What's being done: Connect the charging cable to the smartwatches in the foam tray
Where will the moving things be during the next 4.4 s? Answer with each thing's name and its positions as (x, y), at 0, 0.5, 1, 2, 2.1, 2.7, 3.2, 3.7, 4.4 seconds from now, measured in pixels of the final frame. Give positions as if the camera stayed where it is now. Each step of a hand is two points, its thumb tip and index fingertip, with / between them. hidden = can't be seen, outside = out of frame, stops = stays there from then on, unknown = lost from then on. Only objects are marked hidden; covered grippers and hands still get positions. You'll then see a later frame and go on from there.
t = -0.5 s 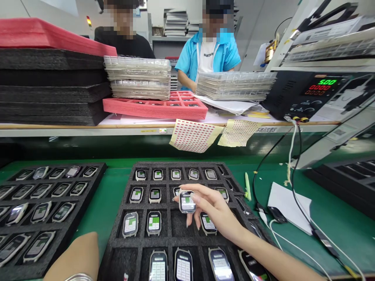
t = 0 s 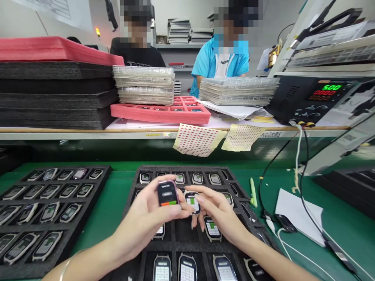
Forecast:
silver smartwatch: (192, 202) (193, 201) (193, 200) (194, 202) (194, 203) (184, 224) (181, 223) stops
purple smartwatch: (168, 194) (175, 198) (173, 197) (171, 196) (172, 196) (149, 249) hidden hidden (134, 262)
silver smartwatch: (162, 269) (162, 269) (162, 269) (162, 269) (162, 269) (162, 269) (162, 269) (164, 275) (159, 206)
silver smartwatch: (187, 269) (187, 269) (187, 269) (187, 269) (187, 269) (187, 269) (187, 269) (181, 271) (187, 206)
left hand: (181, 205)/(176, 177) (182, 203)/(183, 176) (186, 211)/(179, 174) (184, 207)/(177, 172) (185, 207)/(175, 172) (153, 268)/(159, 218) outside/(153, 263) (158, 280)/(160, 262) (157, 223)/(163, 197)
right hand: (194, 196)/(185, 187) (194, 195)/(186, 187) (195, 205)/(187, 184) (195, 213)/(187, 187) (192, 213)/(186, 188) (188, 240)/(177, 214) outside/(181, 258) outside/(174, 256) (186, 227)/(184, 198)

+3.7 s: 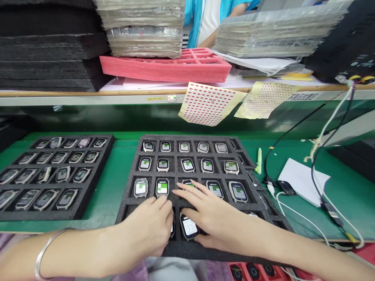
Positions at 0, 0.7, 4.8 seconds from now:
silver smartwatch: (172, 226) (170, 167) hidden
silver smartwatch: (189, 226) (200, 171) (208, 163)
left hand: (166, 228)/(168, 216) (165, 187)/(171, 163) unknown
right hand: (196, 234)/(181, 212) (195, 191)/(194, 165) (208, 170)/(206, 152)

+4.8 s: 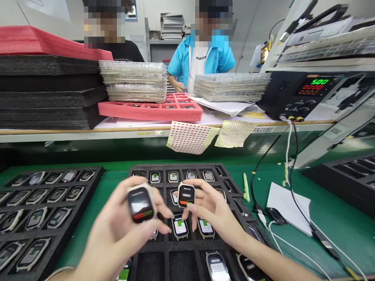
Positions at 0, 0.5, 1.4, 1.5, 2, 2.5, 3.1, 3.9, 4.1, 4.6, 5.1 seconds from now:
silver smartwatch: hidden (160, 198) (156, 196) (156, 196) (153, 193) (155, 201) (148, 276) (151, 275) (152, 274) stops
silver smartwatch: (186, 195) (191, 200) (190, 201) (190, 202) (186, 202) (181, 216) (185, 275) stops
silver smartwatch: (218, 268) (218, 268) (218, 268) (218, 268) (218, 268) (218, 268) (218, 268) outside outside (193, 212) (175, 196)
silver smartwatch: (252, 269) (252, 269) (252, 269) (252, 269) (252, 269) (252, 269) (255, 275) outside (267, 278) (231, 222) (201, 205)
right hand: (187, 202)/(185, 183) (187, 197)/(188, 189) (192, 195)/(186, 188) (190, 196)/(186, 190) (186, 210)/(184, 189) (181, 230)/(174, 196) (221, 267)/(209, 257) outside/(242, 264) outside/(244, 260) (224, 239)/(212, 203) (196, 221)/(192, 194)

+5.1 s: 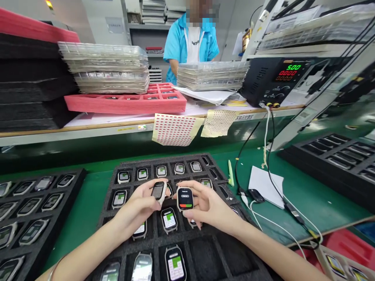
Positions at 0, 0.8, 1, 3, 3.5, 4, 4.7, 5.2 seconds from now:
silver smartwatch: (159, 192) (163, 198) (162, 198) hidden hidden (123, 196) (158, 202) (155, 200)
silver smartwatch: (185, 198) (192, 203) (191, 204) hidden (282, 205) (190, 193) (187, 198) (183, 200)
left hand: (162, 206)/(168, 181) (168, 199)/(170, 184) (169, 193)/(173, 189) unknown
right hand: (182, 213)/(179, 186) (189, 197)/(184, 189) (193, 196)/(184, 189) unknown

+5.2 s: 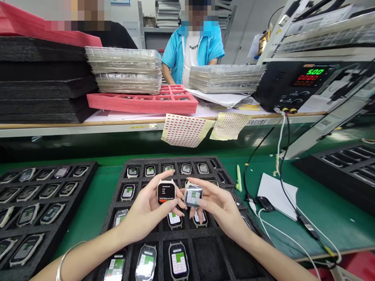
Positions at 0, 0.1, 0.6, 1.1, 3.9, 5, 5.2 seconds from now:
black foam tray of smartwatches: (173, 207) (173, 207) (173, 207) (173, 207) (11, 186) hidden hidden
black charging puck with white cable: (265, 204) (265, 204) (265, 204) (265, 204) hidden (268, 210) (282, 211)
left hand: (178, 200)/(175, 169) (178, 201)/(176, 172) (176, 200)/(174, 169) (183, 213)/(173, 170) outside (155, 167)/(152, 167) (157, 169)/(153, 167)
right hand: (196, 198)/(189, 179) (197, 193)/(189, 181) (193, 209)/(186, 181) (192, 218)/(187, 181) unknown

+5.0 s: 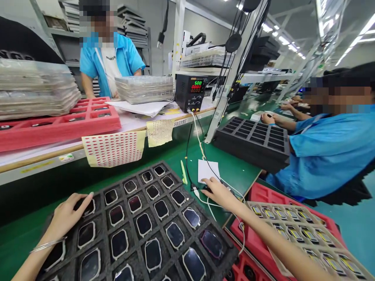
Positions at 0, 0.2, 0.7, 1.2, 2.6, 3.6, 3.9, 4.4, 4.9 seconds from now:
black charging puck with white cable: (203, 186) (210, 182) (28, 223) (15, 260) (15, 265) (21, 262) (32, 254) (28, 255) (26, 259)
silver smartwatch: (87, 206) (87, 206) (87, 206) (84, 205) (87, 242) (74, 233) (56, 216) (46, 220) (46, 220)
silver smartwatch: (111, 196) (111, 196) (111, 196) (111, 196) (111, 196) (111, 196) (112, 195) (113, 194) (112, 227)
left hand: (93, 198)/(90, 199) (95, 200)/(91, 199) (40, 224)/(74, 197) (58, 242)/(64, 236) (64, 245)/(74, 240) (75, 252)/(78, 235) (82, 257)/(79, 244) (75, 249)/(77, 240) (73, 248)/(77, 237)
right hand: (204, 189)/(202, 182) (208, 184)/(205, 181) (50, 223)/(67, 217) (55, 219)/(50, 218) (64, 254)/(44, 249) (60, 242)/(48, 231) (52, 225)/(51, 209) (86, 209)/(81, 201) (69, 251)/(52, 243)

